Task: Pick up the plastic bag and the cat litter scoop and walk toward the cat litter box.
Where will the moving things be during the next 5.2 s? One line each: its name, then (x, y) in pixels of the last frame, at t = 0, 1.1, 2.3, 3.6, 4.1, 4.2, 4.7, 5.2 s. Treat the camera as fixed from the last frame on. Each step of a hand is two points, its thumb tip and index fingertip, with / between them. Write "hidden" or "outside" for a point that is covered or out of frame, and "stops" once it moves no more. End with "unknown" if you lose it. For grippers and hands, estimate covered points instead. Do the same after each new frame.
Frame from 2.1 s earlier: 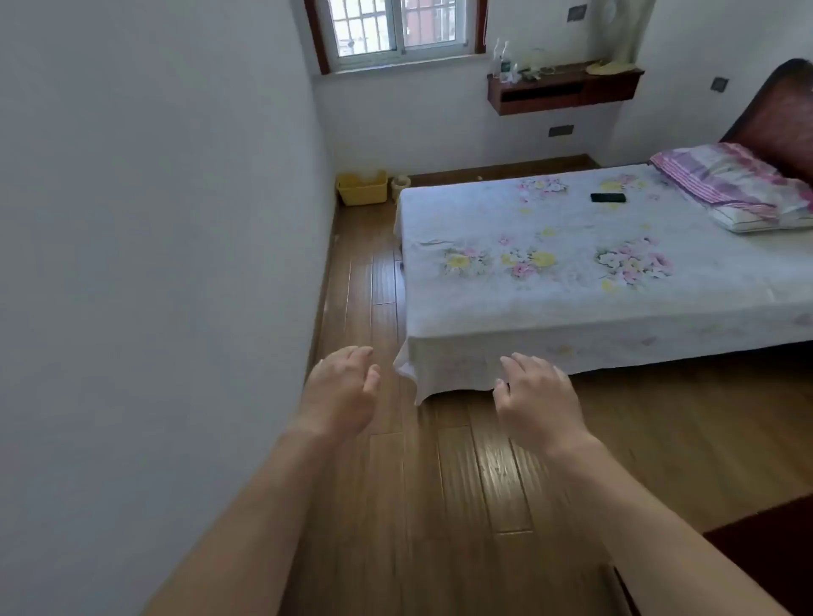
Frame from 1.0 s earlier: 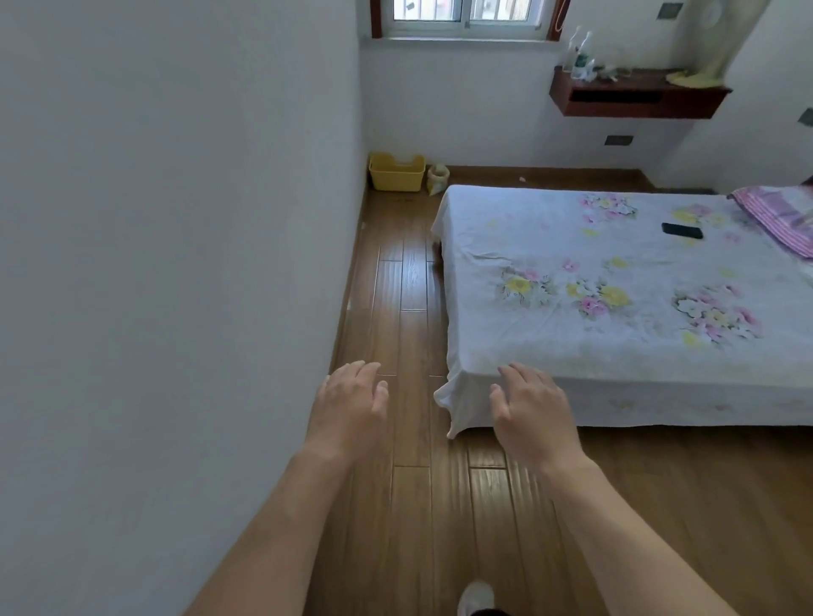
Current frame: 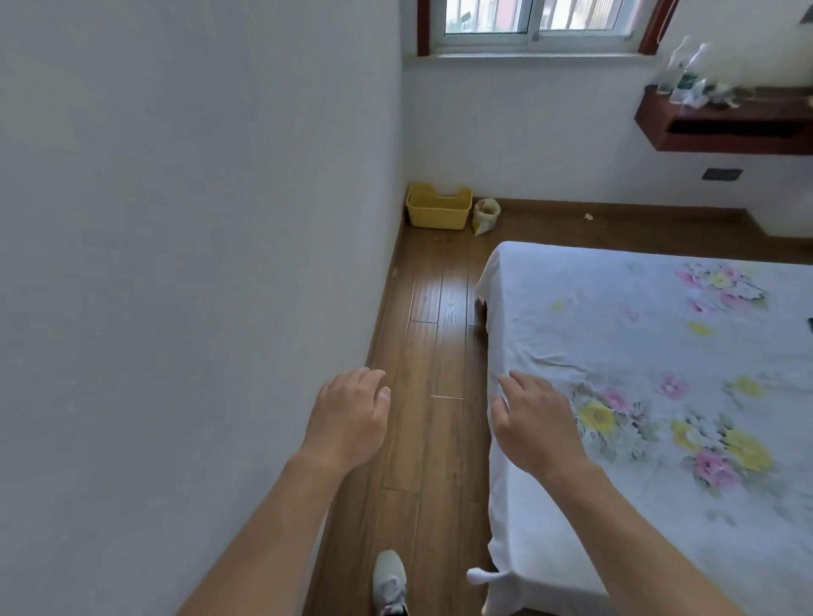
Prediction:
left hand: (382, 387)/(383, 376) (449, 149)/(448, 150) (476, 83)/(474, 82) (591, 60)/(595, 65) (654, 59)/(657, 65) (667, 59)/(671, 65) (717, 61)/(719, 65) (729, 64)/(726, 66)
right hand: (501, 397)/(504, 408) (513, 159)/(515, 165) (524, 89)/(528, 94) (622, 78)/(630, 82) (683, 72)/(691, 82) (695, 74)/(702, 82) (747, 71)/(755, 75) (766, 69)/(767, 72)

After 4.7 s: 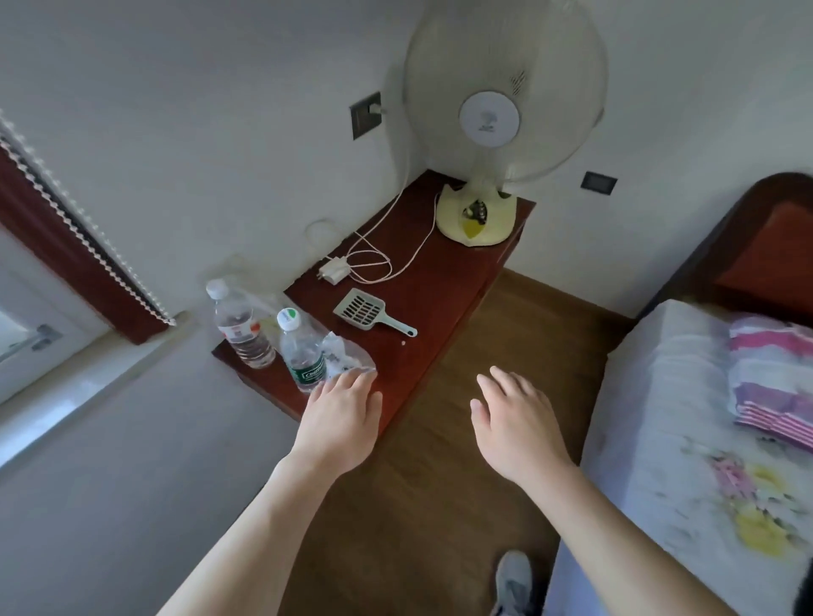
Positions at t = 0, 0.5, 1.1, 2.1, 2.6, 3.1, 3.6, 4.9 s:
translucent plastic bag with yellow smiley: (333, 345) (333, 345) (333, 345) (296, 309) (302, 292) (330, 261) (394, 220) outside
light blue litter scoop: (368, 312) (368, 312) (368, 312) (365, 310) (369, 290) (387, 258) (410, 224) (209, 592)
left hand: (375, 388)/(376, 369) (382, 340)/(370, 332) (361, 322)/(333, 317) (352, 355)/(335, 339) (352, 338)/(341, 320) (371, 311)/(359, 289) (418, 275)/(406, 252) outside
right hand: (476, 400)/(480, 377) (451, 312)/(442, 298) (398, 299)/(394, 296) (386, 325)/(400, 321) (389, 307)/(404, 304) (410, 278)/(426, 277) (443, 241)/(456, 243) (326, 580)/(331, 554)

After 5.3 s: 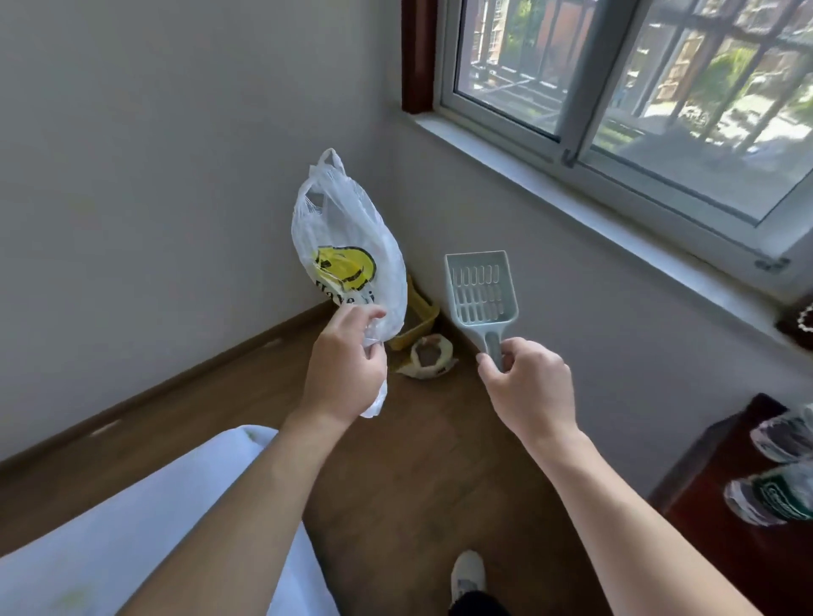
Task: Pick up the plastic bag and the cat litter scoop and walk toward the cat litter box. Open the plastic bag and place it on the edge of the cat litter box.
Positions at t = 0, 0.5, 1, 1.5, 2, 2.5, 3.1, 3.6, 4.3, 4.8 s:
translucent plastic bag with yellow smiley: (349, 260) (293, 198) (248, 151) (281, 123) (310, 99) (340, 118) (364, 198) (373, 250) (374, 245) (380, 254)
light blue litter scoop: (483, 298) (402, 214) (342, 168) (356, 149) (364, 127) (373, 148) (389, 231) (389, 270) (394, 265) (402, 271)
left hand: (371, 341)/(384, 311) (316, 262)/(324, 238) (263, 207)/(271, 186) (282, 171)/(292, 150) (307, 141)/(318, 126) (326, 157)/(337, 147) (354, 233)/(363, 225) (361, 274)/(370, 268) (370, 268)/(377, 261) (378, 273)/(385, 266)
right hand: (485, 352)/(499, 365) (412, 255)/(426, 268) (350, 205)/(361, 217) (355, 179)/(363, 188) (359, 152)/(367, 160) (359, 169)/(363, 176) (376, 246)/(380, 252) (382, 283)/(383, 290) (389, 279)/(392, 283) (397, 285)/(401, 287)

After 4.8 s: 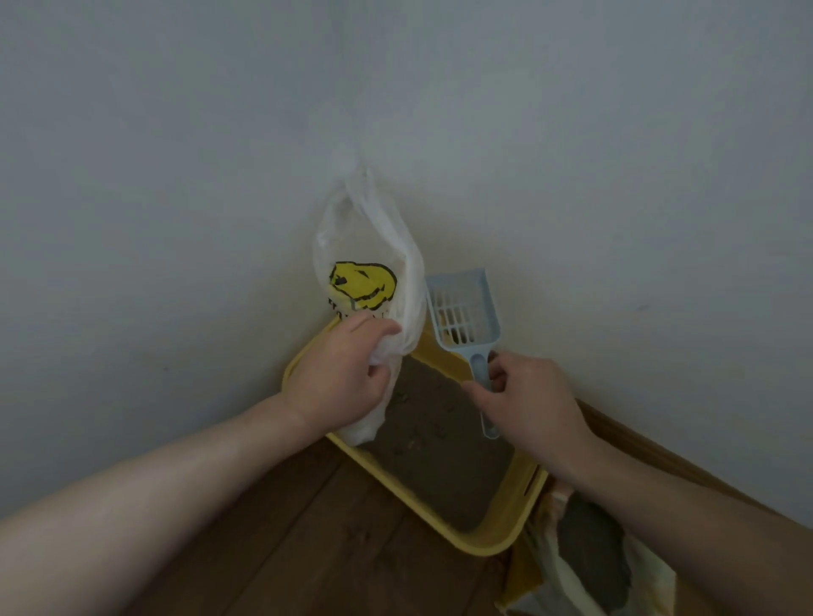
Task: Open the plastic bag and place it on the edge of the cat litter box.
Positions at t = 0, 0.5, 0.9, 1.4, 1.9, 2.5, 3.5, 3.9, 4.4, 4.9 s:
translucent plastic bag with yellow smiley: (368, 282) (361, 347) (389, 376) (382, 378) (386, 384) (368, 397) (294, 481) (276, 516) (268, 523) (272, 541)
light blue litter scoop: (466, 324) (457, 381) (472, 410) (464, 434) (436, 478) stops
left hand: (381, 358)/(398, 322) (370, 421)/(385, 391) (389, 459)/(407, 432) (384, 458)/(402, 431) (385, 473)/(408, 445) (377, 496)/(392, 464) (287, 402)/(289, 396) (272, 443)/(279, 439) (258, 452)/(261, 457) (278, 499)/(262, 497)
right hand: (461, 380)/(479, 383) (455, 425)/(470, 431) (463, 445)/(480, 459) (456, 453)/(480, 466) (452, 453)/(472, 431) (404, 427)/(404, 433) (362, 525)/(353, 519) (329, 483)/(320, 463) (289, 442)/(250, 407) (310, 448)/(318, 458)

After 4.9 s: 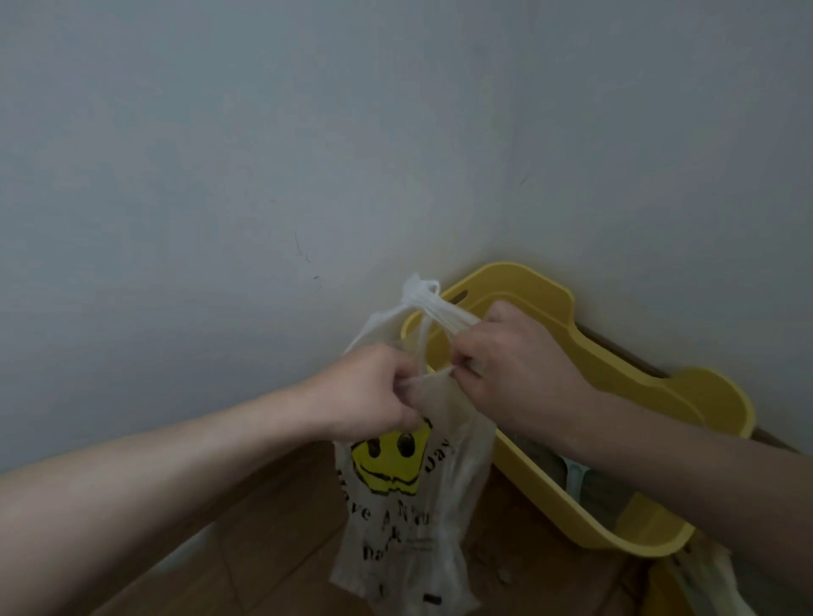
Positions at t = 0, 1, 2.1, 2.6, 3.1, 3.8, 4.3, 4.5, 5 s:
translucent plastic bag with yellow smiley: (409, 451) (407, 465) (389, 496) (403, 510) (403, 503) (401, 468) (408, 491) (404, 485) (398, 487)
left hand: (415, 413)/(405, 402) (422, 372)/(418, 360) (403, 420)/(371, 428) (381, 481)/(410, 435) (401, 478)/(405, 406) (411, 463)/(415, 378) (364, 532)/(381, 419) (364, 517)/(385, 425) (361, 476)/(365, 472)
right hand: (459, 363)/(467, 375) (483, 406)/(503, 415) (458, 431)/(417, 397) (466, 457)/(435, 451) (472, 446)/(437, 425) (407, 461)/(391, 401) (450, 524)/(417, 415) (443, 522)/(413, 406) (423, 503)/(408, 460)

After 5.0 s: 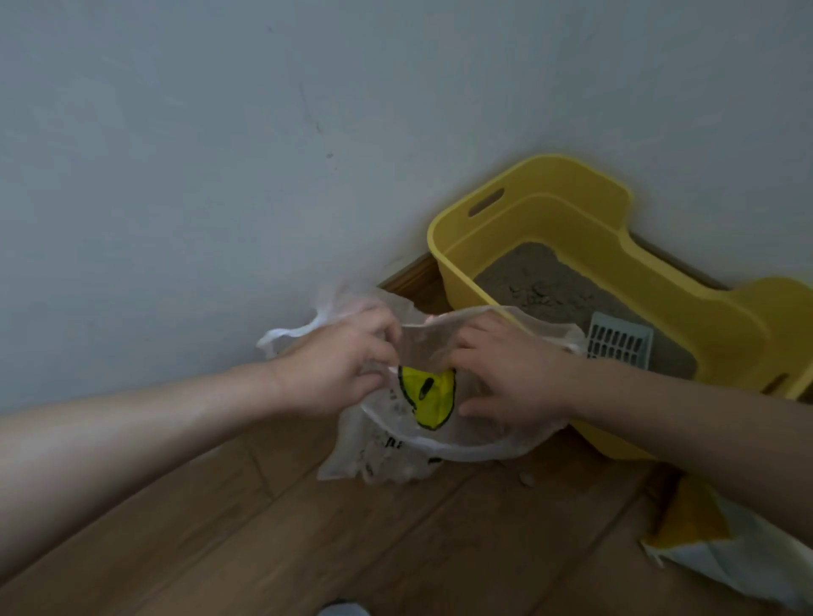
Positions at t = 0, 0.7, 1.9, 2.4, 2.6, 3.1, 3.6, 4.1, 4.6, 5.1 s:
translucent plastic bag with yellow smiley: (426, 391) (419, 382) (392, 401) (392, 422) (391, 421) (394, 365) (406, 374) (400, 397) stops
left hand: (386, 379)/(390, 374) (401, 374)/(401, 371) (359, 450)/(357, 326) (360, 469)/(364, 340) (361, 466)/(366, 333) (366, 389)/(365, 347) (380, 369)/(384, 356) (368, 438)/(366, 331) (345, 350)/(378, 327) (360, 388)/(369, 287)
right hand: (452, 408)/(436, 365) (477, 389)/(482, 388) (438, 449)/(429, 329) (427, 432)/(426, 342) (419, 420)/(410, 365) (450, 385)/(452, 378) (464, 408)/(454, 398) (471, 414)/(475, 410) (468, 409)/(479, 416) (478, 423)/(482, 420)

